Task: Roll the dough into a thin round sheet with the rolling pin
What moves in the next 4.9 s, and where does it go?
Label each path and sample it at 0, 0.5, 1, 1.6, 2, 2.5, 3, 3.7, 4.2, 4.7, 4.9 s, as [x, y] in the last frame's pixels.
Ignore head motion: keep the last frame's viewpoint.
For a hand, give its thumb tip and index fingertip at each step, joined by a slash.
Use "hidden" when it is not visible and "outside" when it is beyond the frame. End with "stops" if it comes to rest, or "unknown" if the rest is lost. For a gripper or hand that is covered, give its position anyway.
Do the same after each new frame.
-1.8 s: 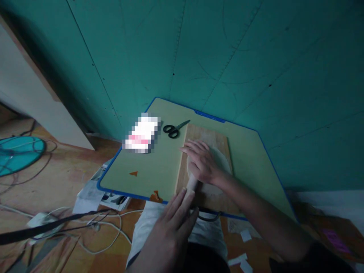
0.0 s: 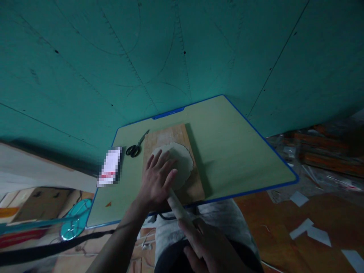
wooden rolling pin: [177, 208] [187, 196] [177, 197] [207, 172] [204, 170] [203, 172] [201, 172] [194, 175] [174, 197] [189, 193] [196, 191]
left hand: [173, 170]/[177, 161] [203, 153]/[198, 147] [163, 161]/[165, 152] [150, 160]/[151, 170] [147, 159]/[149, 168] [152, 164]/[151, 168] [146, 158]/[147, 155] [169, 161]/[162, 149] [172, 166]/[175, 152] [196, 152]/[193, 142] [205, 146]/[198, 138]
right hand: [191, 248]/[175, 223] [201, 236]/[189, 240] [192, 241]/[178, 223] [216, 209]/[209, 193] [213, 208]/[207, 193] [212, 209]/[205, 194] [212, 215]/[205, 199] [208, 225]/[199, 207] [185, 245]/[173, 229] unknown

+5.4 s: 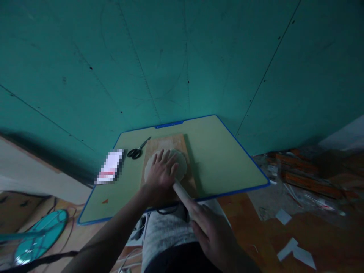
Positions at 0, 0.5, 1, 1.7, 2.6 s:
wooden rolling pin: [180, 191] [194, 176] [198, 172] [192, 157] [204, 149]
left hand: [176, 164]/[177, 156] [188, 150]/[186, 147] [192, 160]/[188, 155] [184, 142]/[181, 143] [180, 210]/[185, 204]
right hand: [194, 222]/[185, 200] [213, 179]/[208, 172] [215, 169]/[211, 163] [206, 148]/[205, 145] [217, 159]/[220, 164]

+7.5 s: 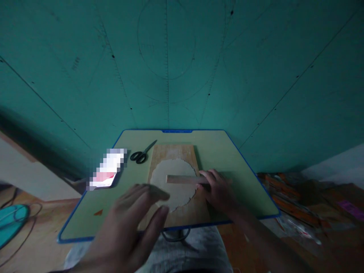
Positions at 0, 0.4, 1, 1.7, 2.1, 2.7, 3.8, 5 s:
wooden rolling pin: [197, 180] [180, 174] [175, 173] [175, 165] [176, 173] [178, 175] [169, 177] [157, 167]
right hand: [199, 183]/[198, 174] [182, 177]/[184, 174] [188, 166]/[185, 158] [185, 153]/[183, 147] [188, 159]/[185, 151] [191, 161]/[188, 152] [183, 164]/[178, 154] [164, 163]/[165, 150]

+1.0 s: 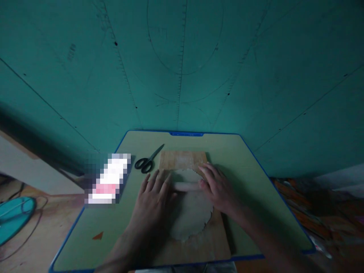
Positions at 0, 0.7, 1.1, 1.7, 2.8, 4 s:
wooden rolling pin: [185, 187] [184, 176] [185, 186] [187, 189] [179, 194] [164, 178]
left hand: [173, 191]/[172, 177] [174, 169]/[169, 161] [174, 202]/[175, 184] [173, 209]/[176, 187] [165, 210]/[171, 197] [160, 181]/[151, 166]
right hand: [201, 179]/[197, 168] [195, 161]/[192, 153] [198, 169]/[195, 158] [202, 171]/[198, 159] [195, 178]/[188, 164] [172, 174]/[174, 157]

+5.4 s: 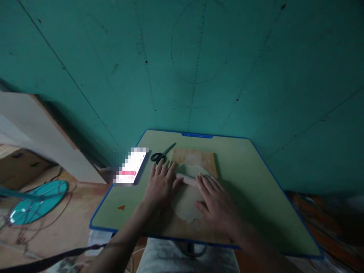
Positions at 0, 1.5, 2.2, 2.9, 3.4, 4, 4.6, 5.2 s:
wooden rolling pin: [188, 180] [202, 177] [202, 169] [195, 183] [194, 197] [194, 194] [190, 180] [190, 176]
left hand: [179, 177]/[175, 164] [195, 166]/[190, 158] [197, 159]/[194, 152] [179, 182]/[181, 173] [171, 207]/[174, 193] [174, 169]/[172, 171] [174, 163]/[168, 172] [177, 156]/[172, 155]
right hand: [196, 199]/[194, 178] [208, 181]/[209, 167] [214, 167]/[210, 160] [218, 198]/[210, 180] [225, 220]/[216, 193] [216, 183]/[212, 185] [207, 164]/[209, 172] [207, 160]/[208, 154]

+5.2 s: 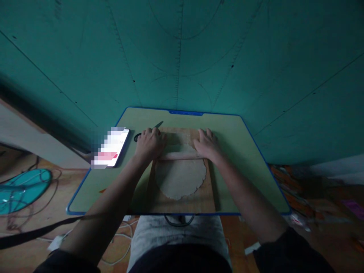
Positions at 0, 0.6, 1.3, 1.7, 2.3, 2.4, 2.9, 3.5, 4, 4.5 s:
wooden rolling pin: [178, 155] [178, 171] [181, 168] [180, 178] [178, 197] [178, 195] [176, 188] [197, 198] [209, 182] [211, 186]
left hand: [164, 135]/[158, 135] [159, 163]/[159, 149] [164, 154]/[163, 141] [165, 166]/[158, 151] [165, 205]/[157, 181] [167, 204]/[158, 180] [168, 195]/[162, 175] [182, 176]/[181, 161] [200, 157]/[198, 149] [208, 172]/[201, 158]
right hand: [195, 139]/[197, 133] [197, 167]/[197, 151] [197, 149]/[195, 143] [198, 163]/[199, 147] [199, 191]/[196, 171] [198, 189]/[195, 170] [198, 177]/[195, 163] [215, 213]/[213, 193] [232, 184]/[223, 174] [235, 182]/[227, 171]

